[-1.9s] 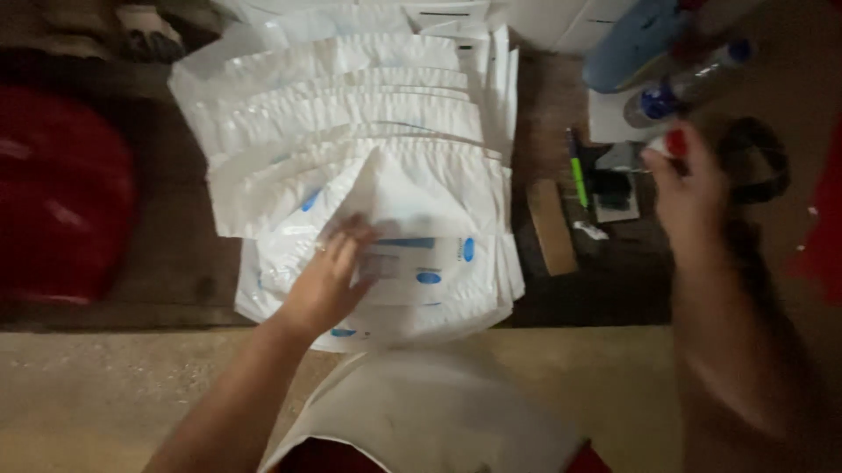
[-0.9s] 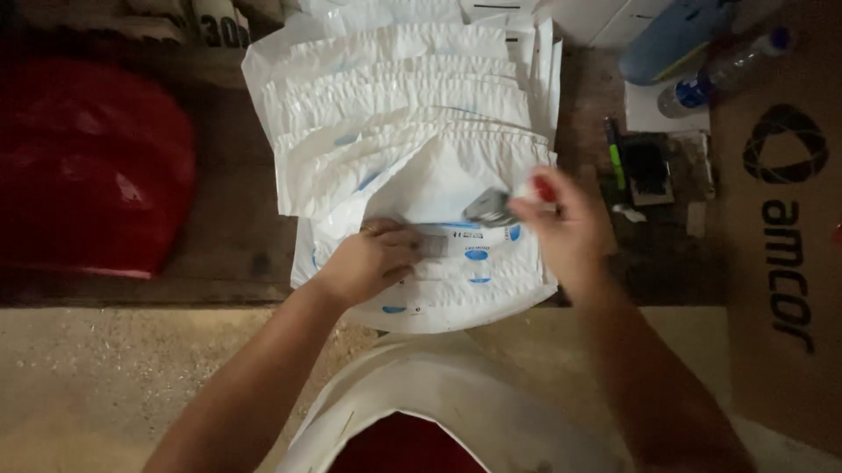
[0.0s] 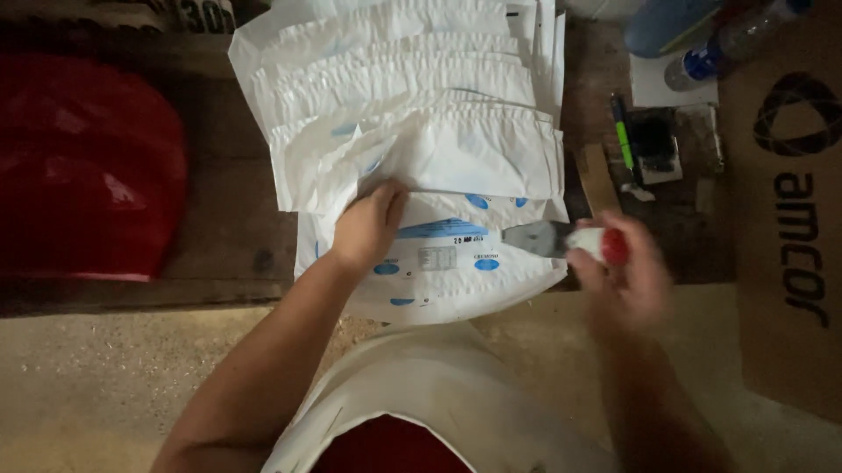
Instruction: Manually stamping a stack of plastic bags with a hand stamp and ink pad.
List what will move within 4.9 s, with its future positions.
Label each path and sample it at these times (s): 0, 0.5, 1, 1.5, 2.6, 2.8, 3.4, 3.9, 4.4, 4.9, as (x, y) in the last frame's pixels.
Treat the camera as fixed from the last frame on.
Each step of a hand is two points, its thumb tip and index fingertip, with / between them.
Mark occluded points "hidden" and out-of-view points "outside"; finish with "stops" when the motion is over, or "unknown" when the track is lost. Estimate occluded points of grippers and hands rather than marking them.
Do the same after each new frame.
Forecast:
hand stamp with red knob: (563, 240) (623, 247) (649, 233) (737, 148) (721, 111) (640, 200) (489, 250) (481, 233) (669, 173) (693, 118)
white plastic bag with blue print: (441, 194) (446, 191) (451, 151) (462, 133) (462, 133) hidden hidden hidden hidden hidden
white plastic bag with blue print: (434, 250) (434, 250) (434, 250) (434, 250) (441, 237) (443, 196) (445, 193) (448, 192) (456, 200) (437, 232)
left hand: (404, 196)/(402, 193) (416, 204)/(414, 184) (416, 151)/(413, 152) (458, 253)/(466, 196) (441, 251)/(449, 246) (423, 219)/(421, 220) (419, 212)/(416, 214) (423, 218)/(418, 217) (414, 234)/(426, 251) (425, 311)/(443, 261)
right hand: (568, 256)/(604, 220) (642, 258)/(683, 228) (668, 242)/(704, 212) (759, 148)/(796, 121) (752, 110)/(782, 81) (672, 198)/(687, 161) (485, 260)/(495, 226) (473, 237)/(479, 199) (700, 176)/(726, 146) (702, 119)/(722, 85)

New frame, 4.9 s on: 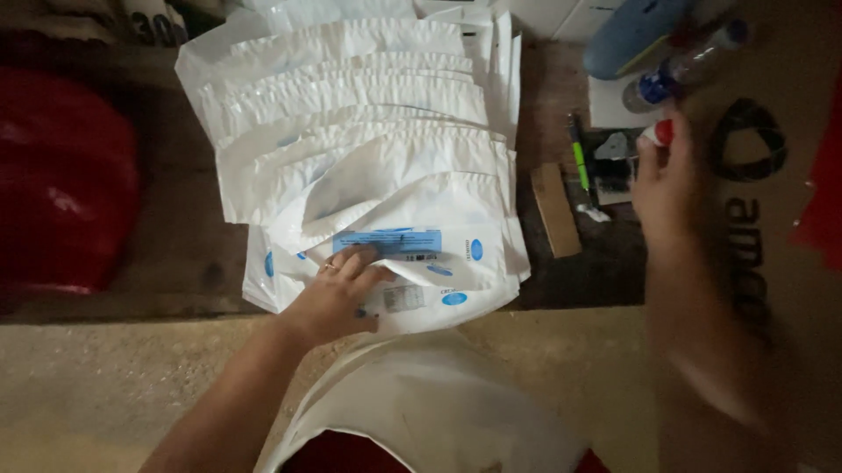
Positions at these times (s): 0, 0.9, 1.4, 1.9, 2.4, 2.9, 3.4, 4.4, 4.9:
hand stamp with red knob: (637, 142) (633, 207) (637, 268) (628, 288) (633, 295) (456, 263) (445, 239) (664, 148) (636, 125)
white plastic bag with blue print: (395, 246) (390, 249) (383, 248) (383, 250) (380, 255) (377, 180) (384, 183) (384, 183) hidden
white plastic bag with blue print: hidden hidden hidden hidden hidden (393, 268) (393, 268) (403, 255) (397, 198)
left hand: (373, 326)/(390, 276) (388, 298)/(383, 290) (371, 318)/(373, 305) (348, 313)/(353, 311) (353, 299)/(338, 307) (318, 165)/(309, 164) (356, 214)/(355, 199) (366, 308)/(382, 282) (340, 211)/(336, 216)
right hand: (644, 143)/(663, 111) (665, 211)/(686, 178) (668, 272)/(693, 245) (662, 294)/(684, 262) (667, 304)/(691, 267) (450, 271)/(463, 240) (433, 243)/(444, 212) (674, 150)/(703, 120) (639, 121)/(659, 92)

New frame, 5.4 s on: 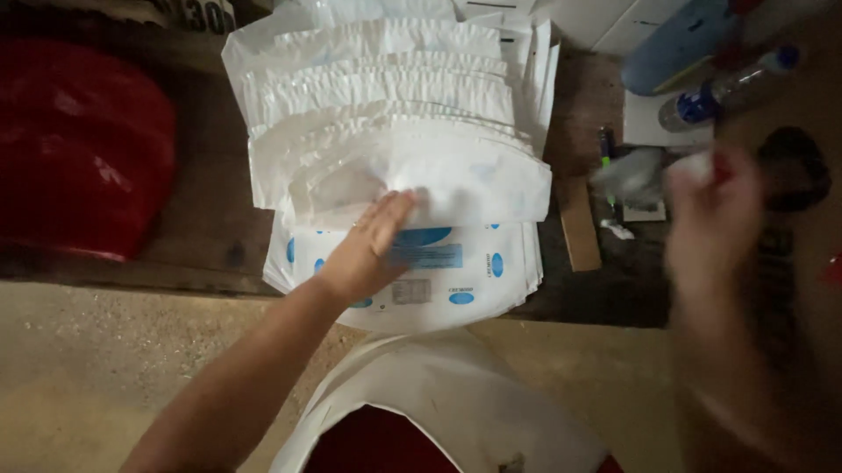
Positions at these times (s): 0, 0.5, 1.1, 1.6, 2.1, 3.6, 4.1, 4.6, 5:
hand stamp with red knob: (658, 172) (453, 267) (556, 243) (513, 283) (466, 240) (596, 213) (480, 243) (564, 204) (687, 169)
white plastic bag with blue print: (418, 269) (418, 269) (407, 270) (412, 184) (412, 204) hidden hidden hidden hidden
white plastic bag with blue print: hidden hidden hidden (408, 266) (406, 265) (426, 192) (415, 213) stops
left hand: (404, 263)/(412, 195) (389, 312)/(390, 262) (367, 310)/(379, 297) (342, 176)/(341, 175) (384, 327)/(408, 290) (364, 189)/(363, 178) (330, 442)/(448, 384) (365, 368)/(354, 348) (392, 312)/(407, 300)
right hand: (675, 170)/(710, 148) (446, 277)/(459, 246) (580, 244)/(599, 220) (510, 294)/(539, 263) (456, 247)/(470, 216) (604, 219)/(632, 185) (471, 249)/(482, 245) (592, 199)/(607, 180) (700, 171)/(723, 143)

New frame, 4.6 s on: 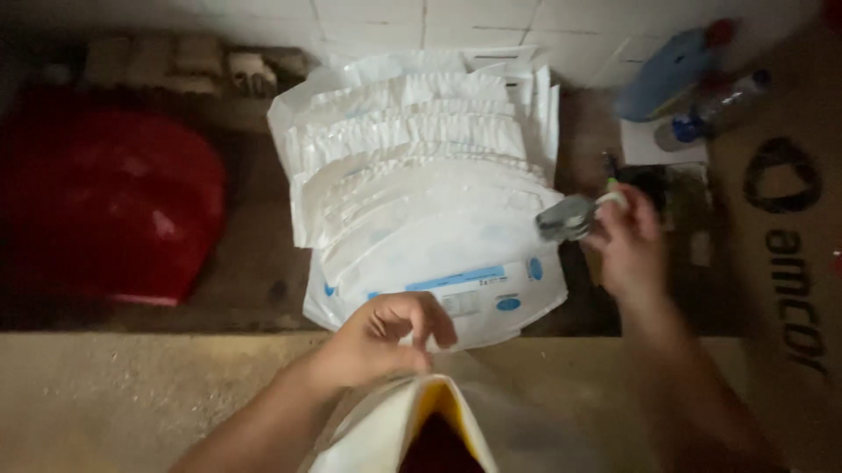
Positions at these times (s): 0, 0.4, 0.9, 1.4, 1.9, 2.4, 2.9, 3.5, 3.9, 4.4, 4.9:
hand stamp with red knob: (581, 214) (717, 164) (705, 152) (576, 253) (571, 228) (716, 158) (700, 146) (522, 261) (428, 280) (413, 298) (575, 312)
white plastic bag with blue print: (454, 292) (455, 288) (458, 292) (447, 223) (446, 249) (446, 249) hidden hidden hidden hidden hidden
white plastic bag with blue print: hidden hidden hidden (460, 289) (460, 289) (459, 294) (457, 259) (455, 221) (452, 226) (436, 235) (435, 254)
left hand: (431, 367)/(416, 352) (430, 331)/(443, 318) (423, 316)/(427, 311) (403, 228)/(395, 221) (432, 335)/(446, 311) (434, 327)/(441, 321) (404, 300)/(420, 284) (399, 226)/(391, 223) (395, 232)/(387, 231) (396, 252)/(394, 237) (398, 330)/(405, 317)
right hand: (607, 207)/(618, 189) (703, 173)/(719, 147) (681, 162)/(698, 138) (536, 286)/(551, 254) (546, 234)/(560, 208) (711, 167)/(735, 139) (685, 155)/(701, 128) (483, 294)/(495, 258) (445, 288)/(452, 257) (466, 265)/(482, 234) (627, 291)/(637, 286)

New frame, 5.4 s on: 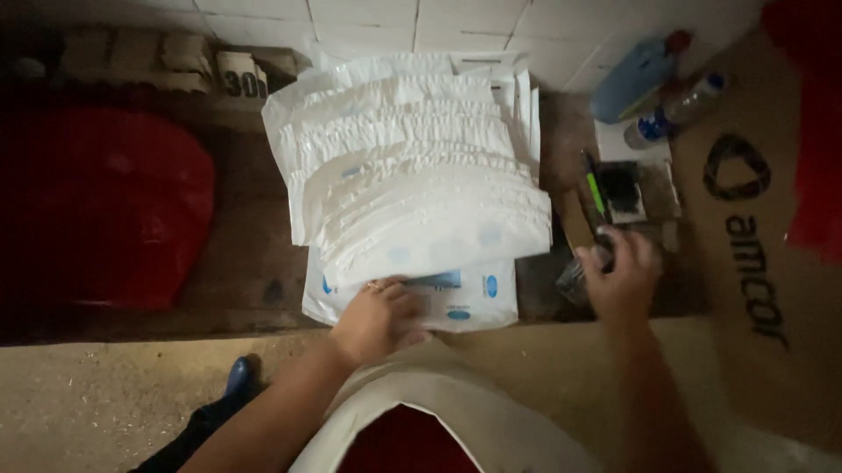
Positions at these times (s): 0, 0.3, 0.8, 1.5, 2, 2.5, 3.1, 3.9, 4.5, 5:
white plastic bag with blue print: (441, 243) (445, 229) (463, 228) (460, 232) (450, 235) (455, 244) (454, 246) (457, 282) hidden hidden
left hand: (428, 340)/(415, 313) (429, 290)/(429, 269) (423, 258)/(404, 210) (410, 252)/(410, 250) (410, 238)/(402, 238) (405, 247)/(405, 252) (399, 240)/(404, 240) (409, 298)/(415, 273) (406, 242)/(410, 204) (450, 313)/(442, 297)
right hand: (580, 251)/(607, 229) (511, 228)/(526, 208) (529, 224)/(530, 215) (501, 199)/(514, 183) (514, 211)/(497, 200) (495, 207)/(502, 185) (515, 238)/(502, 213) (513, 205)/(527, 194) (532, 220)/(531, 216) (500, 216)/(511, 203)

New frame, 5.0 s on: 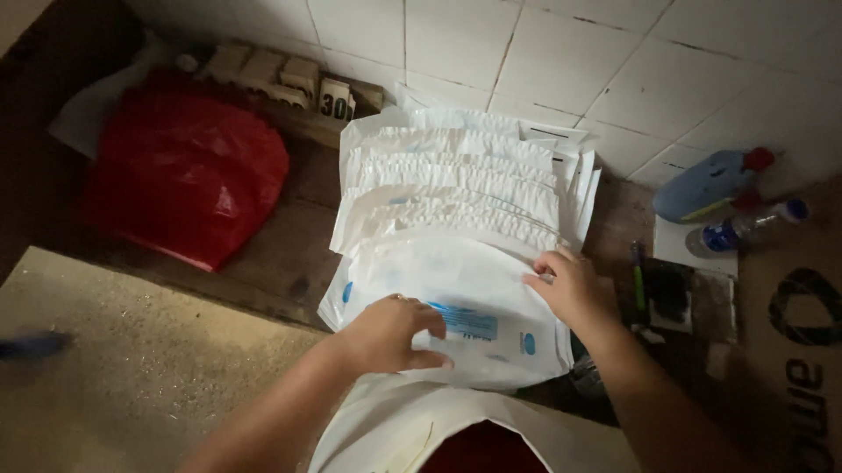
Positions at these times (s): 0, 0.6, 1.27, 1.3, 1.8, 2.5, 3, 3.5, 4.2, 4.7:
left hand: (441, 357)/(440, 340) (418, 311)/(421, 303) (418, 304)/(423, 297) (416, 308)/(426, 300) (415, 356)/(425, 337) (439, 377)/(439, 334) (422, 325)/(430, 318) (431, 306)/(437, 278) (444, 368)/(438, 349) (416, 298)/(429, 275)
right hand: (524, 280)/(538, 271) (528, 277)/(544, 256) (549, 284)/(543, 262) (560, 271)/(554, 253) (529, 274)/(522, 269) (526, 279)/(534, 278) (526, 277)/(549, 240) (534, 274)/(545, 244) (538, 264)/(551, 251) (578, 285)/(552, 295)

